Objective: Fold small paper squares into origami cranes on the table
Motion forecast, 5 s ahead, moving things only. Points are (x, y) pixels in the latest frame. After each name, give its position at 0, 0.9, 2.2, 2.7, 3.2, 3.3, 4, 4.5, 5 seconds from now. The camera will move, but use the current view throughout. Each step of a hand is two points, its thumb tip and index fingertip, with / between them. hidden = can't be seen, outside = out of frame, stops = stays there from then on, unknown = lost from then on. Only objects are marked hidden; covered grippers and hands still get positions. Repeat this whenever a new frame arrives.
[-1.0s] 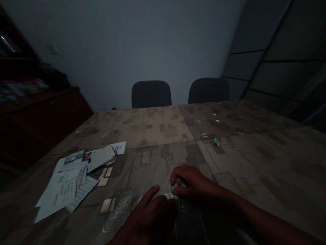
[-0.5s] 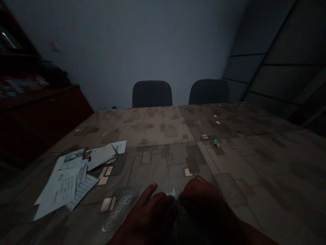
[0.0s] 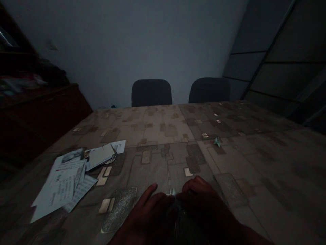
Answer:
pale blue folded origami paper: (173, 195) (171, 203) (179, 189) (189, 197) (186, 205) (186, 203) (186, 200) (182, 192) (179, 191)
left hand: (169, 210)/(178, 207) (159, 219)/(178, 212) (176, 187)/(177, 198) unknown
right hand: (182, 200)/(181, 203) (184, 205)/(178, 206) (186, 210)/(181, 178) (193, 200)/(193, 200) (194, 204)/(191, 210) (196, 205)/(194, 209) (194, 204)/(194, 207) (185, 193)/(188, 200) (187, 198)/(188, 203)

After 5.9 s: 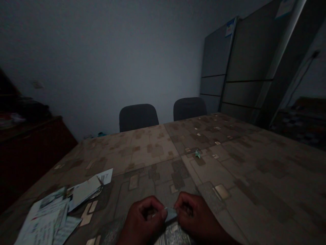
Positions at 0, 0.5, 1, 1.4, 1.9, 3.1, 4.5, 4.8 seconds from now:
pale blue folded origami paper: (171, 214) (167, 213) (171, 217) (169, 212) (169, 216) (171, 216) (156, 198) (168, 216)
left hand: (166, 211)/(161, 219) (167, 214)/(167, 222) (169, 216)/(169, 221) (166, 215)/(164, 219) (165, 216)/(167, 226) (166, 207)/(165, 218) (157, 195)/(150, 203) (166, 207)/(160, 216)
right hand: (177, 218)/(177, 218) (175, 219)/(175, 222) (177, 218)/(179, 224) (176, 215)/(177, 216) (174, 217)/(174, 221) (176, 215)/(174, 218) (174, 210)/(176, 213) (166, 212)/(173, 216)

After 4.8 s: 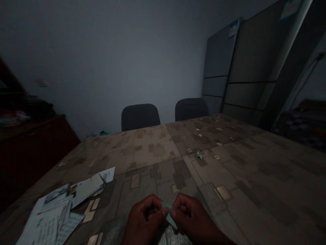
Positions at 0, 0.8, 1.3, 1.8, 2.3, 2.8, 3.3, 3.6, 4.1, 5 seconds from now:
pale blue folded origami paper: (170, 215) (171, 216) (169, 215) (170, 215) (171, 218) (174, 215) (173, 210) (173, 212) (169, 207) (175, 225)
left hand: (168, 206)/(161, 215) (168, 208)/(165, 217) (165, 205)/(163, 215) (166, 206)/(168, 212) (164, 214)/(170, 223) (161, 197)/(163, 197) (162, 194)/(163, 197) (169, 206)/(171, 199) (167, 204)/(167, 200) unknown
right hand: (168, 211)/(174, 215) (174, 212)/(176, 213) (178, 216)/(174, 215) (175, 213)/(176, 216) (178, 217)/(178, 220) (177, 210)/(180, 215) (175, 203)/(181, 210) (176, 201)/(175, 212) (171, 208)/(170, 207) (178, 211)/(178, 212)

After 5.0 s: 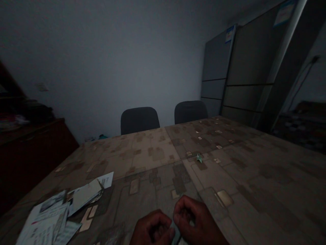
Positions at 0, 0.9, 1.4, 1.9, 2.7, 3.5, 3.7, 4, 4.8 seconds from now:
pale blue folded origami paper: (175, 233) (167, 217) (171, 216) (172, 228) (170, 215) (168, 218) (168, 222) (168, 229) (168, 222)
right hand: (177, 218)/(177, 219) (176, 226)/(170, 214) (174, 216)/(174, 210) (179, 207)/(179, 213) (176, 227)/(170, 211) (172, 219)/(171, 216) (171, 223)/(172, 221) (172, 225)/(175, 224) (169, 227)/(173, 228)

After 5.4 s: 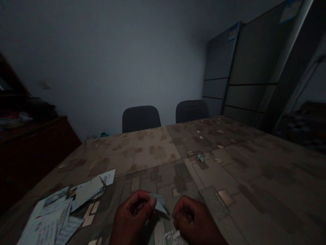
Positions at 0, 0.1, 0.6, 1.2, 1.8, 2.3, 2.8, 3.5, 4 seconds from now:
pale blue folded origami paper: (159, 203) (165, 207) (169, 210) (169, 210) (168, 209) (168, 209) (169, 210) (170, 217) (172, 217)
left hand: (158, 199)/(151, 205) (162, 202)/(155, 207) (168, 207)/(162, 209) (166, 209)/(167, 208) (167, 208)/(167, 208) (168, 215)/(168, 208) (168, 214)/(169, 207) (169, 211)/(167, 214) (174, 217)/(168, 215)
right hand: (176, 223)/(175, 219) (177, 221)/(172, 208) (176, 223)/(168, 202) (174, 223)/(167, 207) (173, 223)/(167, 208) (171, 223)/(168, 205) (173, 225)/(168, 207) (174, 214)/(173, 211) (172, 216)/(177, 216)

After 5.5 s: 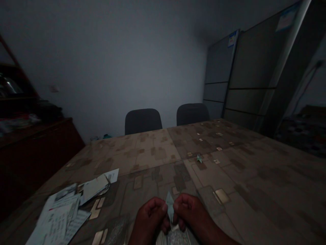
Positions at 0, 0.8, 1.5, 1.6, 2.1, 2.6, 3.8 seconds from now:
right hand: (172, 202)/(176, 211) (172, 206)/(174, 205) (172, 205)/(175, 205) (172, 206)/(174, 205) (172, 206)/(173, 206) (175, 208)/(172, 205) (172, 209)/(173, 206)

